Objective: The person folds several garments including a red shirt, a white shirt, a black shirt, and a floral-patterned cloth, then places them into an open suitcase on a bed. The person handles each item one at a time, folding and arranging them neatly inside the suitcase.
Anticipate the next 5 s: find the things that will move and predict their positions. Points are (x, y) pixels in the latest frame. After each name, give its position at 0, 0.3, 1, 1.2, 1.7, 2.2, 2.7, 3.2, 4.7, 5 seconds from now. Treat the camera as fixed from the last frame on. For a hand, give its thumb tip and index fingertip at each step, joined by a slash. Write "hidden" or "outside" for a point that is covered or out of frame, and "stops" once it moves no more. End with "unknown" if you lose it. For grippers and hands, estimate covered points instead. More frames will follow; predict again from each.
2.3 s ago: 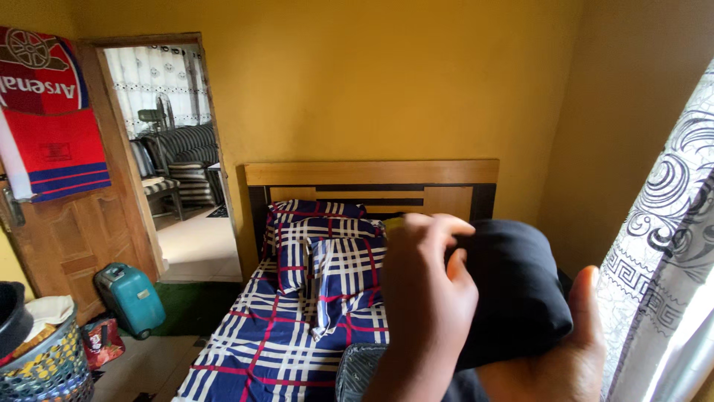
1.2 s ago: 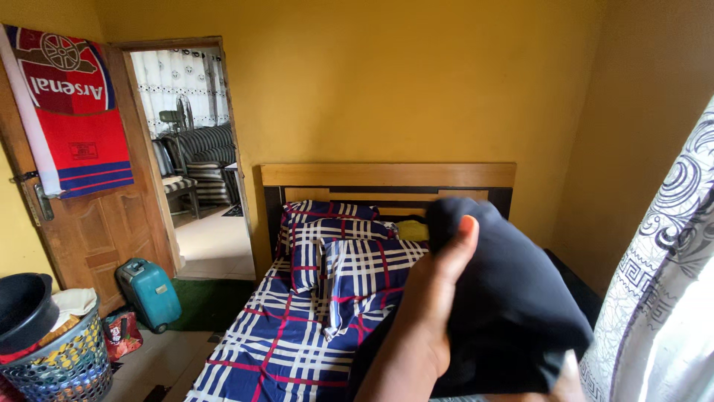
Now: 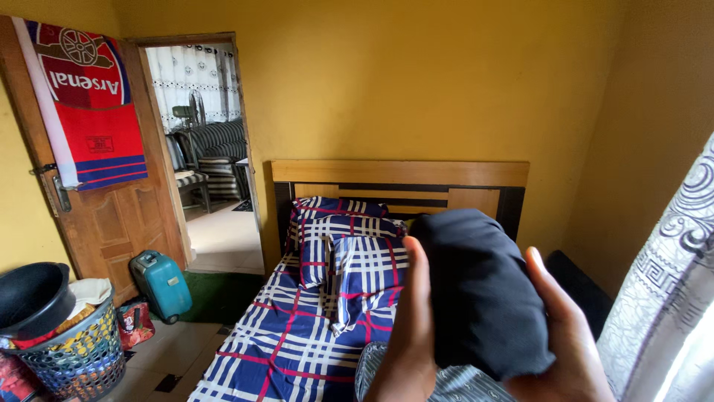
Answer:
black folded garment: (480, 293) (487, 300) (495, 278) (516, 264) (478, 281) (471, 292) (547, 385) outside outside outside
left hand: (409, 247)/(464, 259) (458, 274)/(459, 281) (423, 243)/(408, 261) (462, 239)/(450, 233) (408, 234)/(435, 250) (395, 243)/(428, 262) (476, 322)/(493, 346) outside outside outside
right hand: (531, 253)/(488, 258) (532, 265)/(506, 266) (493, 272)/(491, 257) (487, 274)/(501, 253) (482, 246)/(470, 255) (521, 248)/(479, 260) (590, 358)/(562, 356) outside outside outside

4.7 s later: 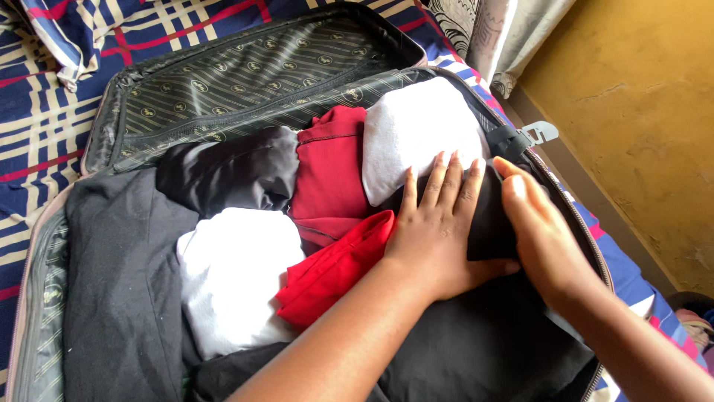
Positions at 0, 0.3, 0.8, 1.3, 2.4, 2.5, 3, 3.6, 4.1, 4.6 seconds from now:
black folded garment: (485, 223) (486, 225) (478, 220) (470, 220) (434, 243) (434, 243) hidden hidden hidden hidden
black and white polka-dot garment: (88, 315) (88, 315) (88, 315) (88, 315) (88, 315) (88, 315) (88, 315) (88, 315) (88, 315) outside
left hand: (513, 271)/(470, 158) (506, 269)/(490, 165) (474, 249)/(480, 156) (448, 264)/(464, 164) (416, 250)/(342, 145) (349, 277)/(265, 179) outside outside outside outside
right hand: (515, 186)/(500, 167) (492, 212)/(496, 166) (468, 248)/(491, 160) (474, 248)/(480, 158) (425, 185)/(424, 130) (355, 204)/(335, 157) outside outside outside/(91, 399) outside

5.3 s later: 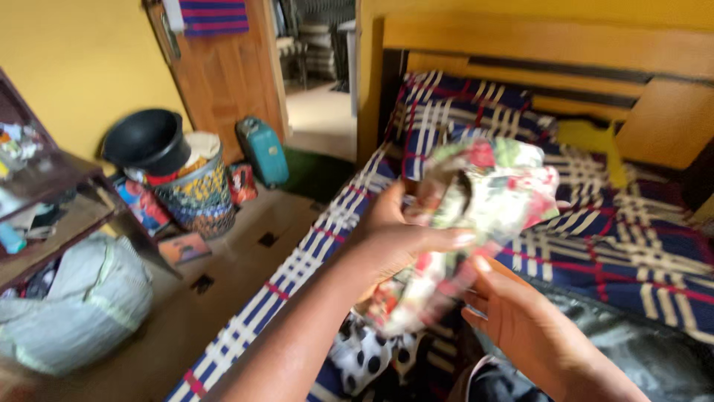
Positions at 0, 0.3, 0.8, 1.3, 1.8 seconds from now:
floral-patterned cloth: (463, 223) outside hidden hidden hidden
left hand: (468, 232)/(424, 193) outside/(667, 143) outside unknown
right hand: (481, 266)/(457, 250) outside/(652, 248) unknown

